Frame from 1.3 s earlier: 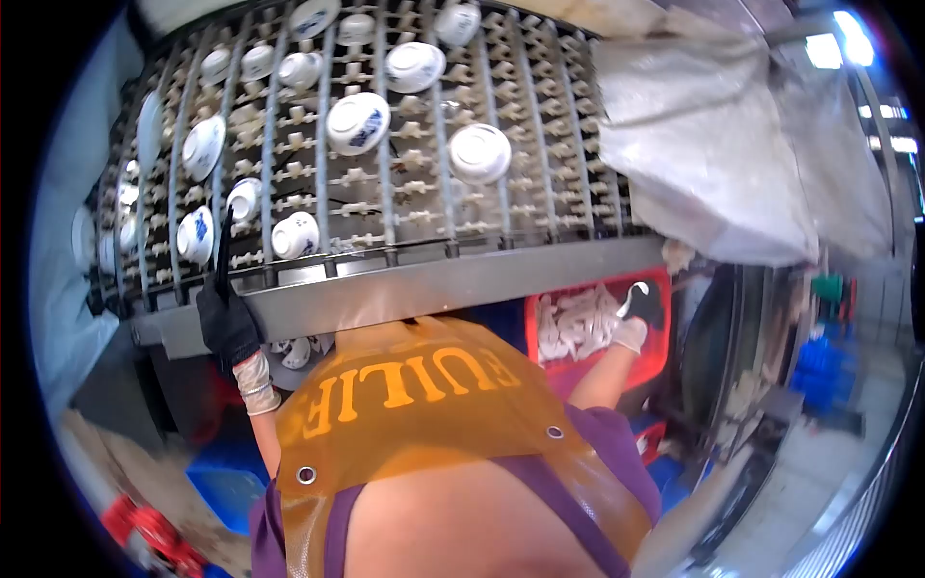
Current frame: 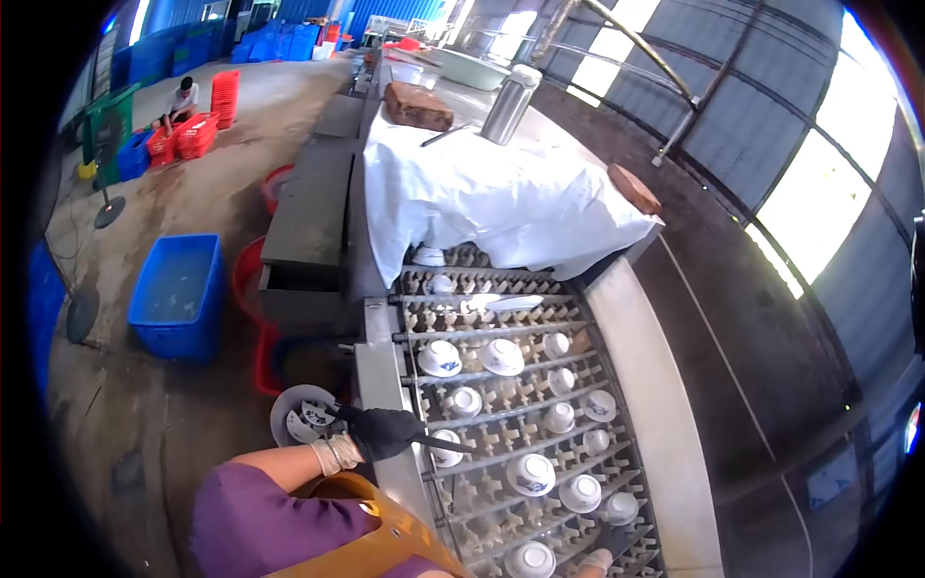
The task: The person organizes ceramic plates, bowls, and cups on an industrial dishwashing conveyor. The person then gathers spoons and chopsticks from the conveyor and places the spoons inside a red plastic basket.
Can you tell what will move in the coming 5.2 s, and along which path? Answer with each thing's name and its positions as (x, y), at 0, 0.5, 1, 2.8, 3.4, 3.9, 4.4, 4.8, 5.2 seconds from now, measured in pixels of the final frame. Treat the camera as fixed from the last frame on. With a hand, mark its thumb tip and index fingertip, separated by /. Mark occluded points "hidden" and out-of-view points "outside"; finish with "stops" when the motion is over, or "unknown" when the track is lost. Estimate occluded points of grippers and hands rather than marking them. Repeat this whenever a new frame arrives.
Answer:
bunch of black chopsticks: (412, 435) (426, 453) (485, 556) hidden hidden hidden hidden hidden hidden
left hand: (414, 439)/(417, 432) (423, 454)/(420, 450) (509, 546)/(509, 551) outside outside outside outside outside outside
right hand: (612, 520)/(631, 518) outside/(527, 577) outside unknown

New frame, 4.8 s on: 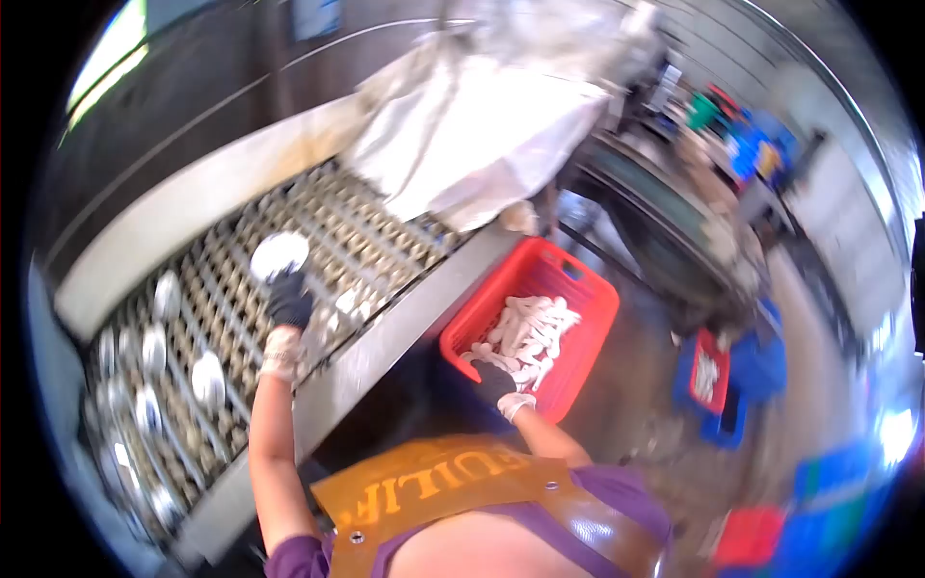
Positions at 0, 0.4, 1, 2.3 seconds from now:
white plate with blue pattern: (279, 256) (278, 255) (236, 240) (224, 261)
left hand: (308, 296)/(303, 274) (294, 278)/(286, 266) (241, 248)/(233, 239) (302, 275)/(289, 255)
right hand: (476, 376)/(473, 364) (479, 374)/(478, 364) (480, 370)/(481, 365) (475, 355)/(477, 347)

